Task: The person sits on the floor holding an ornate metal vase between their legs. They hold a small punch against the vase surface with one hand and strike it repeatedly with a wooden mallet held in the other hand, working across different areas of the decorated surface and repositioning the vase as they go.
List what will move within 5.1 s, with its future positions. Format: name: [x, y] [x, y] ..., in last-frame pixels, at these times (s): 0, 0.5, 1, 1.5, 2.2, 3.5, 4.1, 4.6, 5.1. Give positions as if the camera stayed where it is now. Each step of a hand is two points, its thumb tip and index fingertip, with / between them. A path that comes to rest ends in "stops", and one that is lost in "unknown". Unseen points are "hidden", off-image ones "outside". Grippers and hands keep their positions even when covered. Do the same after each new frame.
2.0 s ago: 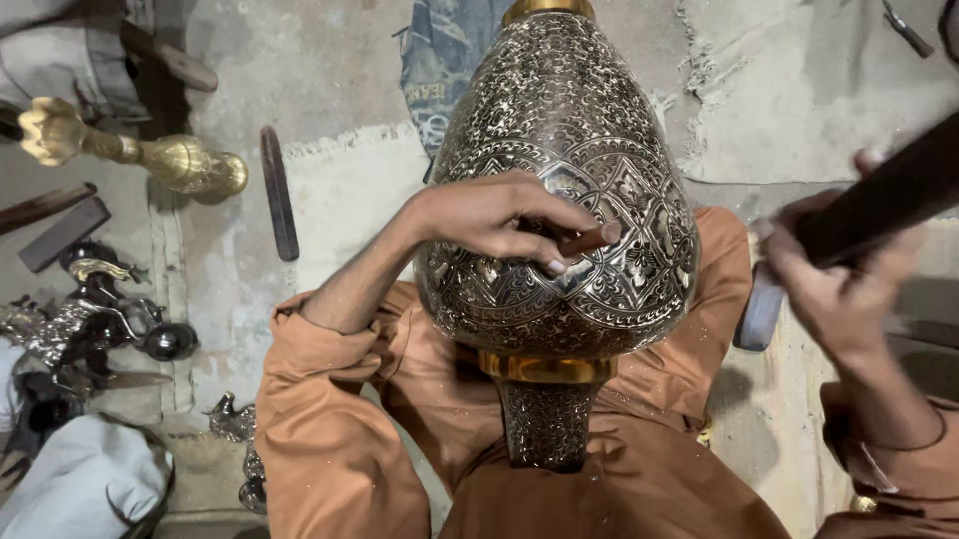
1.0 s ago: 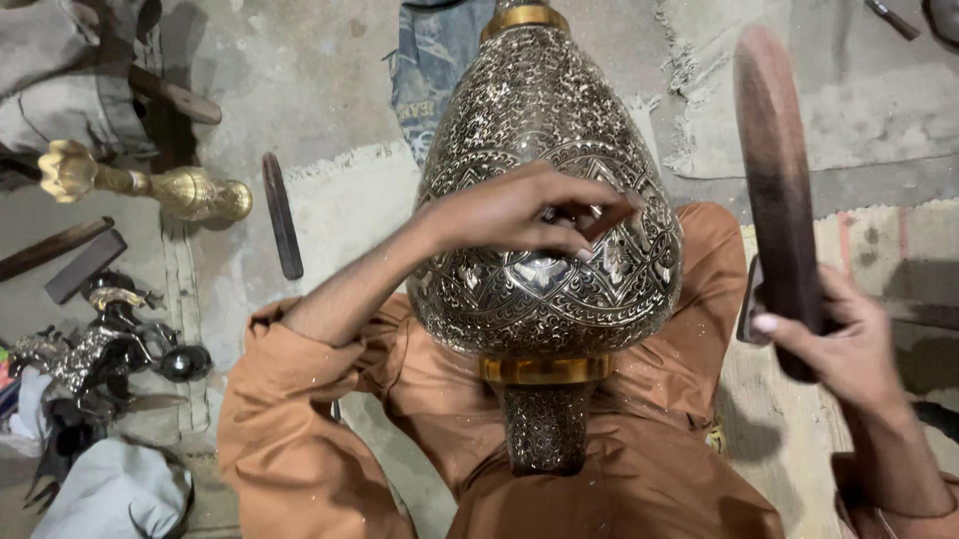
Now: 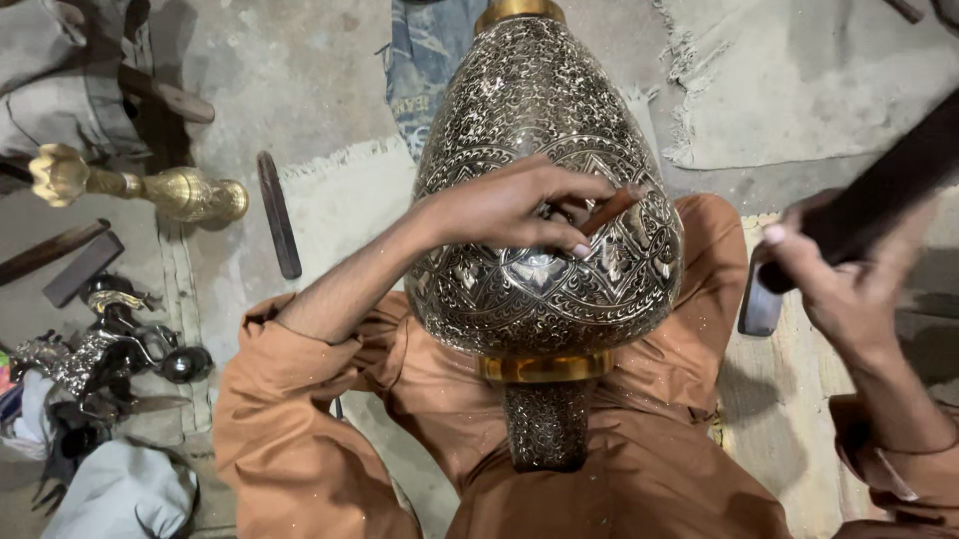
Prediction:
long dark wooden mallet stick: [877, 192] [859, 137] [731, 190] [906, 120] [766, 130] [782, 124] [811, 114] [881, 140] [914, 152]
small brown-handled punch: [607, 213] [607, 210] [609, 210] [597, 191] [595, 192] [604, 193] [614, 201] [623, 204] [623, 207]
left hand: [591, 254]/[638, 196] [580, 250]/[622, 197] [589, 254]/[626, 212] [587, 237]/[621, 182] [586, 236]/[613, 179] [589, 234]/[630, 177] [591, 243]/[636, 192] [593, 244]/[643, 190] [593, 248]/[646, 199]
right hand: [759, 246]/[804, 198] [752, 253]/[824, 187] [752, 261]/[799, 178] [808, 241]/[851, 209] [780, 207]/[855, 113] [746, 234]/[794, 165] [754, 238]/[807, 187] [761, 243]/[846, 185] [806, 213]/[861, 188]

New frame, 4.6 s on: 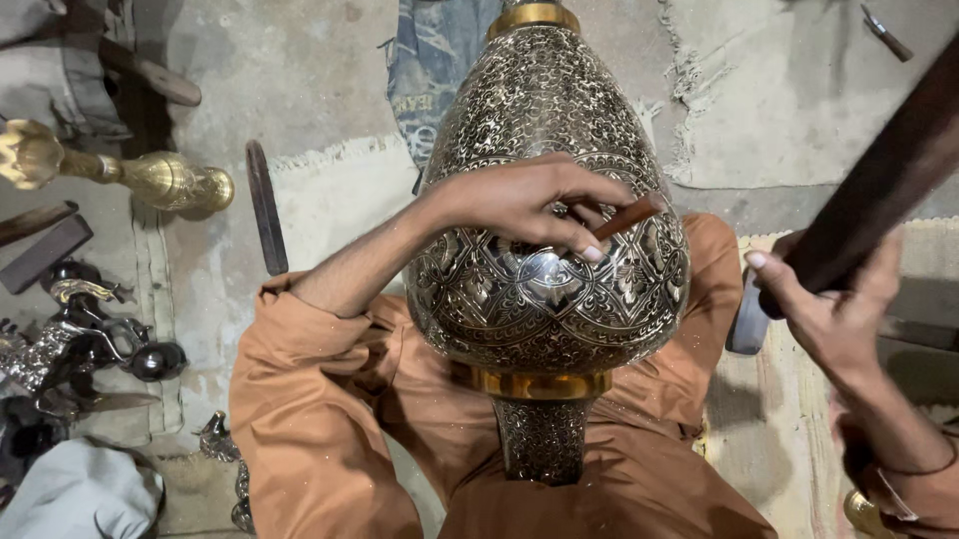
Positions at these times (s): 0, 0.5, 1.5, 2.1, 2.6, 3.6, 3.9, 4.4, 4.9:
long dark wooden mallet stick: [877, 172] [905, 186] [893, 234] [899, 235] [823, 144] [820, 183] [710, 234] [723, 213] [660, 164]
small brown-handled punch: [626, 219] [627, 222] [626, 217] [622, 219] [619, 221] [621, 229] [615, 229] [338, 140] hidden
left hand: [594, 258]/[646, 206] [595, 262]/[649, 216] [594, 259]/[642, 217] [589, 260]/[635, 219] [593, 262]/[648, 214] [585, 266]/[636, 230] [584, 255]/[631, 229] [368, 135]/[349, 110] [422, 170]/[441, 157]
right hand: [755, 265]/[840, 214] [800, 237]/[853, 217] [817, 229]/[835, 230] [821, 230]/[848, 237] [752, 247]/[828, 199] [753, 272]/[815, 218] [767, 275]/[803, 220] [703, 243]/[695, 238] [657, 179]/[638, 184]

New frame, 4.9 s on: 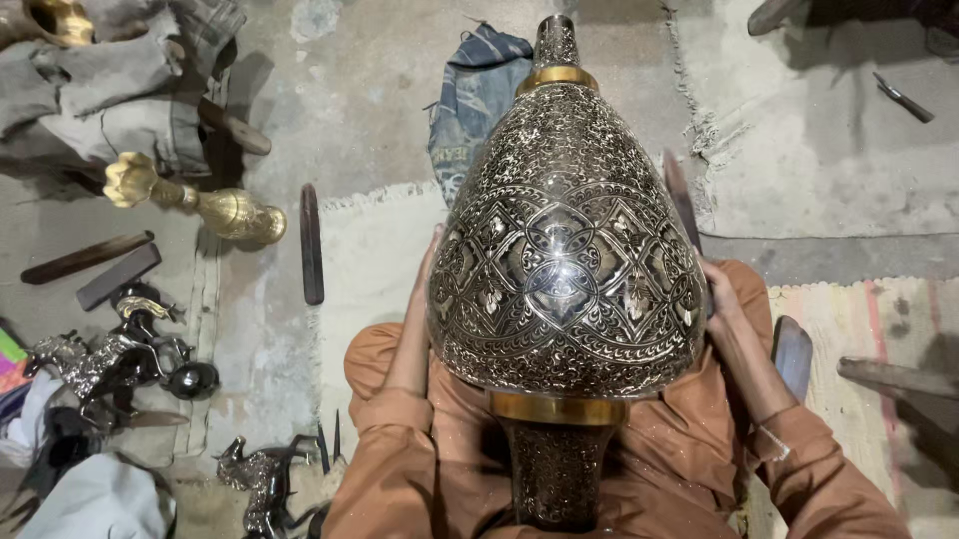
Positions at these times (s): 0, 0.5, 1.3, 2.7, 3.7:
long dark wooden mallet stick: [685, 217] hidden hidden [726, 238] [596, 263]
left hand: [455, 214]/[474, 204] [449, 203]/[487, 196] [424, 208]/[474, 195] [579, 299]/[571, 294] [576, 309]/[572, 306]
right hand: [682, 231]/[663, 236] [682, 244]/[659, 248] [654, 215]/[630, 226] [857, 249]/[800, 190] [787, 239]/[694, 219]

